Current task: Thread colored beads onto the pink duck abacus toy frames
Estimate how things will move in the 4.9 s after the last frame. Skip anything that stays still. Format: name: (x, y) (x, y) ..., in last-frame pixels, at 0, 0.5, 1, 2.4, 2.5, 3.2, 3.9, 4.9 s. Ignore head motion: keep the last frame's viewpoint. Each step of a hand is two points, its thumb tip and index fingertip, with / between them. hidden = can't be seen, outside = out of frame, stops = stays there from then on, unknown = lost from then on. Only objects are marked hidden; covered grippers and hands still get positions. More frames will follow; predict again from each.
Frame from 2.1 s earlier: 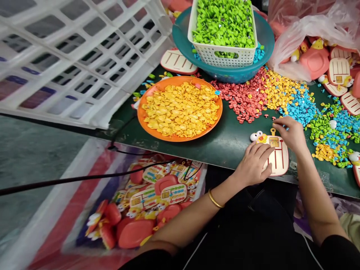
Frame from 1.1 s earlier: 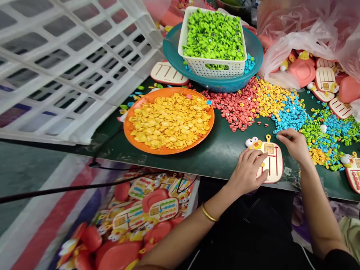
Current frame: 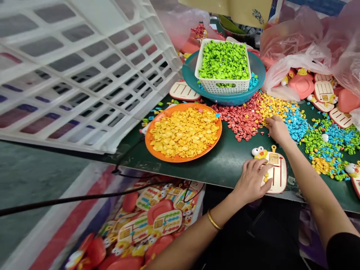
left hand: (272, 180)/(272, 167) (272, 180)/(272, 165) (274, 182)/(269, 173) (274, 180)/(271, 168) (274, 179)/(274, 164) (283, 186)/(274, 175) (282, 181)/(287, 169) (279, 183)/(278, 165)
right hand: (269, 126)/(264, 124) (282, 151)/(281, 153) (284, 160)/(278, 158) (280, 164)/(273, 161) (285, 151)/(281, 148) (282, 165)/(275, 165) (283, 159)/(275, 154) (283, 158)/(277, 155)

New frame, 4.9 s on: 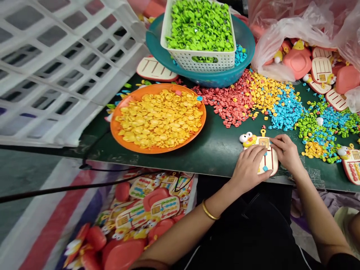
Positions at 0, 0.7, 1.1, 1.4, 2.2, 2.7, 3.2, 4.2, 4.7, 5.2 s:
left hand: (271, 171)/(269, 153) (271, 170)/(273, 153) (272, 169)/(268, 156) (272, 169)/(274, 150) (275, 170)/(278, 152) (275, 173)/(274, 143) (277, 173)/(278, 147) (279, 174)/(278, 145) (279, 174)/(277, 149) (278, 172)/(277, 144)
right hand: (275, 146)/(269, 143) (272, 132)/(266, 133) (274, 148)/(267, 146) (291, 132)/(287, 130) (300, 135)/(297, 134) (279, 144)/(273, 142) (298, 132)/(296, 130) (288, 138)/(284, 138) (281, 137)/(278, 136) (279, 152)/(273, 147)

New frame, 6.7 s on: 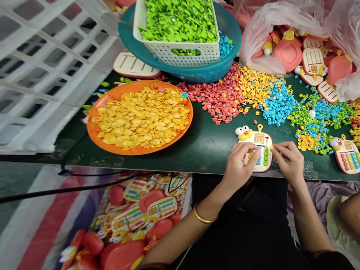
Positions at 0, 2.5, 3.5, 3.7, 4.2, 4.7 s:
pink duck abacus toy frame: (256, 151) hidden (105, 249) stops
pink duck abacus toy frame: (289, 53) (299, 43) (242, 157) (243, 157) (241, 155) (244, 156)
left hand: (257, 151)/(258, 153) (223, 164)/(230, 153) (243, 169)/(244, 151) (244, 168)/(246, 150) (244, 167)/(240, 142) (244, 167)/(245, 150)
right hand: (272, 150)/(268, 147) (304, 63)/(299, 67) (255, 137)/(250, 136) (255, 143)/(248, 139) (246, 150)/(235, 150) (253, 139)/(251, 139)

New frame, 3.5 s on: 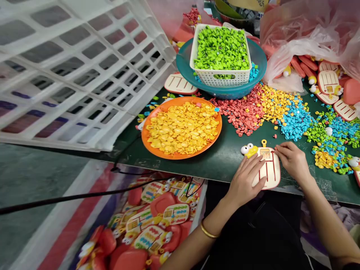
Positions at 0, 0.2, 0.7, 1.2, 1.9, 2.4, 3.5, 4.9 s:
left hand: (264, 178)/(267, 161) (265, 178)/(268, 160) (265, 176)/(264, 152) (265, 176)/(268, 160) (265, 173)/(261, 164) (266, 173)/(262, 161) (267, 172)/(262, 158) (267, 171)/(260, 158)
right hand: (276, 148)/(271, 146) (276, 153)/(269, 149) (267, 160)/(257, 159) (274, 150)/(271, 150) (276, 152)/(270, 150) (264, 128)/(259, 128) (279, 149)/(277, 150) (278, 148)/(277, 148)

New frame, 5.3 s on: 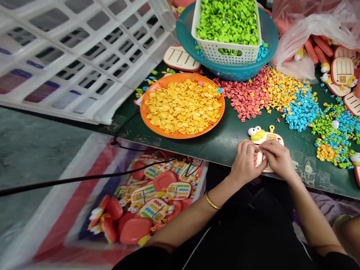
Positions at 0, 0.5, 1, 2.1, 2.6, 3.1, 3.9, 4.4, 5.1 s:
left hand: (267, 158)/(259, 153) (268, 159)/(260, 154) (267, 158)/(261, 147) (265, 157)/(262, 143) unknown
right hand: (268, 148)/(261, 148) (279, 148)/(274, 148) (272, 137)/(268, 134) (268, 124)/(267, 124) (289, 129)/(287, 129) (280, 139)/(277, 138) (286, 142)/(282, 139) (279, 138)/(273, 136) (270, 146)/(266, 146)

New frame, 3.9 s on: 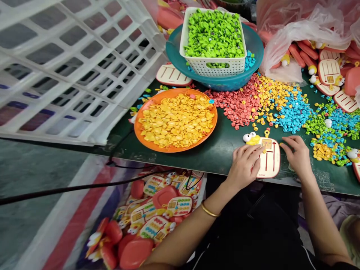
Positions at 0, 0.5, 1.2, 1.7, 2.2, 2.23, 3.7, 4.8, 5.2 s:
left hand: (258, 161)/(265, 150) (264, 165)/(265, 151) (263, 165)/(264, 158) (265, 166)/(268, 152) (266, 166)/(262, 155) (266, 165)/(261, 155) (264, 165)/(265, 150) (266, 165)/(260, 157) (266, 164)/(268, 151)
right hand: (281, 145)/(277, 143) (273, 141)/(268, 141) (265, 151)/(261, 151) (264, 129)/(262, 130) (271, 152)/(262, 151) (270, 151)/(262, 150) (276, 131)/(271, 129) (281, 133)/(277, 132) (272, 126)/(267, 126)

